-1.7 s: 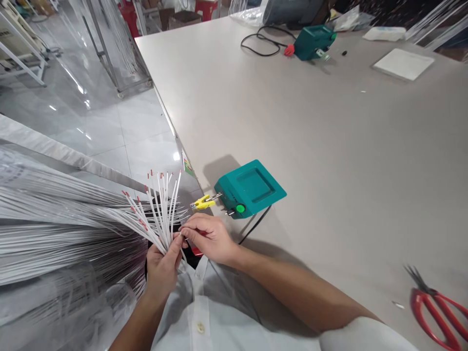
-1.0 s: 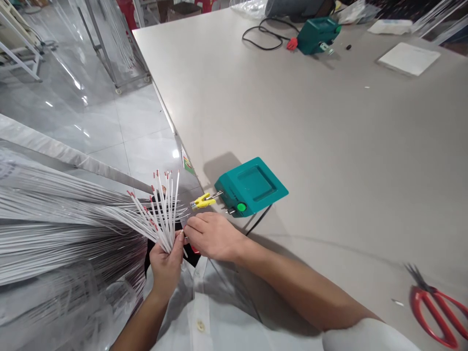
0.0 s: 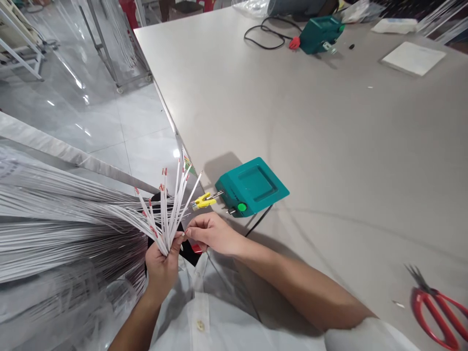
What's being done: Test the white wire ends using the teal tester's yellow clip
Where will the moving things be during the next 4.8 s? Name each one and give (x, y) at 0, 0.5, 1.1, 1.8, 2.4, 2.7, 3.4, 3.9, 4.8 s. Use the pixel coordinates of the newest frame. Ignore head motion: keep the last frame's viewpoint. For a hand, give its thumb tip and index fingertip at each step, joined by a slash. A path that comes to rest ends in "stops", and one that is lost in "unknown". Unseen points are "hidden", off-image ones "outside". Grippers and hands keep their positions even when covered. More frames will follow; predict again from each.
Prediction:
bundle of white wires with red tips: (165, 224) (156, 225) (163, 210) (170, 199) (172, 201) (168, 204) (164, 214) (153, 218) (161, 214)
left hand: (183, 239)/(182, 235) (176, 234)/(175, 230) (180, 223)/(177, 210) (190, 212)/(186, 200) (193, 213)/(189, 202) (189, 215)/(185, 205) (188, 231)/(185, 229) (176, 226)/(175, 223) (174, 226)/(175, 234)
right hand: (185, 231)/(186, 240) (184, 234)/(177, 228) (205, 211)/(198, 199) (210, 199)/(212, 196) (209, 204)/(210, 191) (208, 207)/(207, 190) (185, 226)/(178, 226) (189, 228)/(180, 220) (183, 226)/(184, 233)

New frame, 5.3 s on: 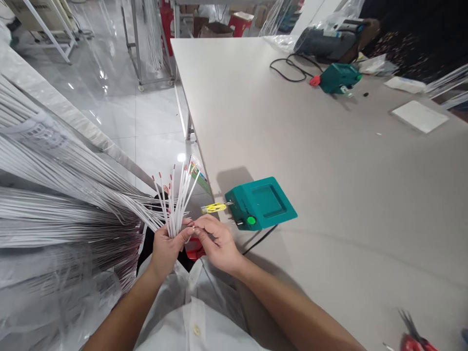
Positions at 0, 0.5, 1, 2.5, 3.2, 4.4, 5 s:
bundle of white wires with red tips: (173, 212) (175, 214) (173, 216) (170, 217) (170, 221) (173, 221) (168, 219)
left hand: (192, 229)/(189, 223) (193, 231)/(192, 228) (190, 231)/(190, 233) (189, 234)/(188, 238) (188, 235)/(188, 238) (191, 236)/(190, 234) (187, 231)/(186, 233)
right hand: (197, 227)/(190, 231) (196, 226)/(192, 228) (200, 228)/(194, 233) (193, 234)/(189, 234) (195, 236)/(196, 242) (196, 228)/(192, 229) (197, 226)/(192, 222)

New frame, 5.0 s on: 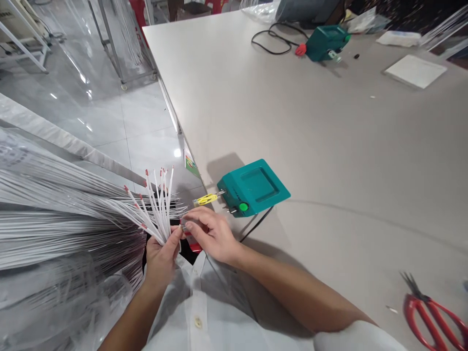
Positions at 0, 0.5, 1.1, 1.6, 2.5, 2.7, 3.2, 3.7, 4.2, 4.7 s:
right hand: (188, 222)/(183, 219) (190, 228)/(189, 236) (187, 222)/(185, 224) (188, 221)/(188, 229) (191, 220)/(189, 227) (187, 223)/(185, 223) (185, 226)/(184, 225) (183, 226)/(186, 227) (185, 224)/(185, 225) (185, 234)/(181, 214)

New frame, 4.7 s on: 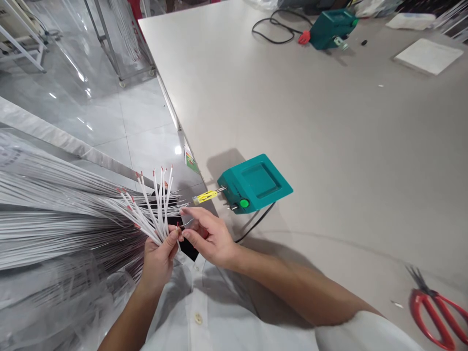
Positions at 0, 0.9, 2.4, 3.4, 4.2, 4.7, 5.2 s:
bundle of white wires with red tips: (157, 218) (152, 219) (171, 195) (173, 198) (168, 207) (154, 209) (178, 203)
left hand: (177, 230)/(176, 231) (175, 229)/(174, 227) (190, 207)/(187, 193) (192, 212)/(193, 208) (190, 223)/(187, 222) (177, 218)/(175, 215) unknown
right hand: (184, 232)/(180, 211) (183, 227)/(186, 234) (213, 199)/(213, 191) (210, 203)/(209, 185) (187, 218)/(180, 217) (188, 221)/(180, 208) (179, 228)/(179, 227)

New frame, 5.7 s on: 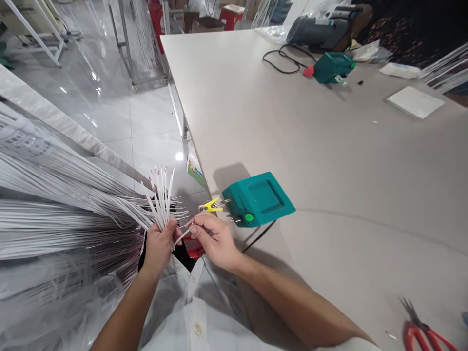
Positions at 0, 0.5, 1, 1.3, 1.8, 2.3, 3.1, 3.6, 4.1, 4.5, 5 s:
bundle of white wires with red tips: (162, 208) (172, 216) (169, 217) (174, 219) (169, 221) (169, 223) (166, 221) (165, 225) (170, 226) (168, 226) (160, 225)
left hand: (175, 219)/(175, 228) (192, 231)/(190, 223) (186, 229)/(186, 223) (189, 235)/(188, 229) (183, 234)/(185, 236) (184, 244)/(184, 243) (186, 237)/(184, 237) (186, 237)/(185, 235) (187, 237)/(189, 241) (184, 238)/(186, 239) (181, 234)/(183, 235)
right hand: (193, 225)/(193, 235) (194, 225)/(189, 229) (192, 227)/(187, 224) (193, 225)/(192, 230) (198, 223)/(194, 224) (191, 246)/(189, 247) (189, 234)/(183, 235) (188, 229)/(185, 233) (195, 239)/(190, 237) (198, 222)/(191, 222) (193, 231)/(189, 237)

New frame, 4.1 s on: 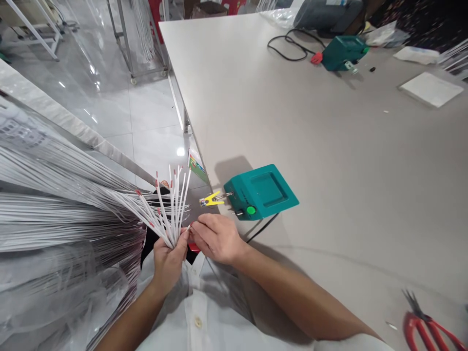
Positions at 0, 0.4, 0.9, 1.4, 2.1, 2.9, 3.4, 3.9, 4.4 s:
bundle of white wires with red tips: (170, 219) (169, 219) (161, 218) (170, 219) (164, 217) (166, 220) (167, 219) (170, 221) (164, 220)
right hand: (195, 231)/(191, 230) (199, 215)/(192, 215) (194, 224)/(189, 230) (191, 222)/(190, 228) (191, 218)/(190, 225) (191, 226)/(192, 241) (192, 230)/(187, 224) (194, 231)/(197, 242) (190, 229)/(184, 221)

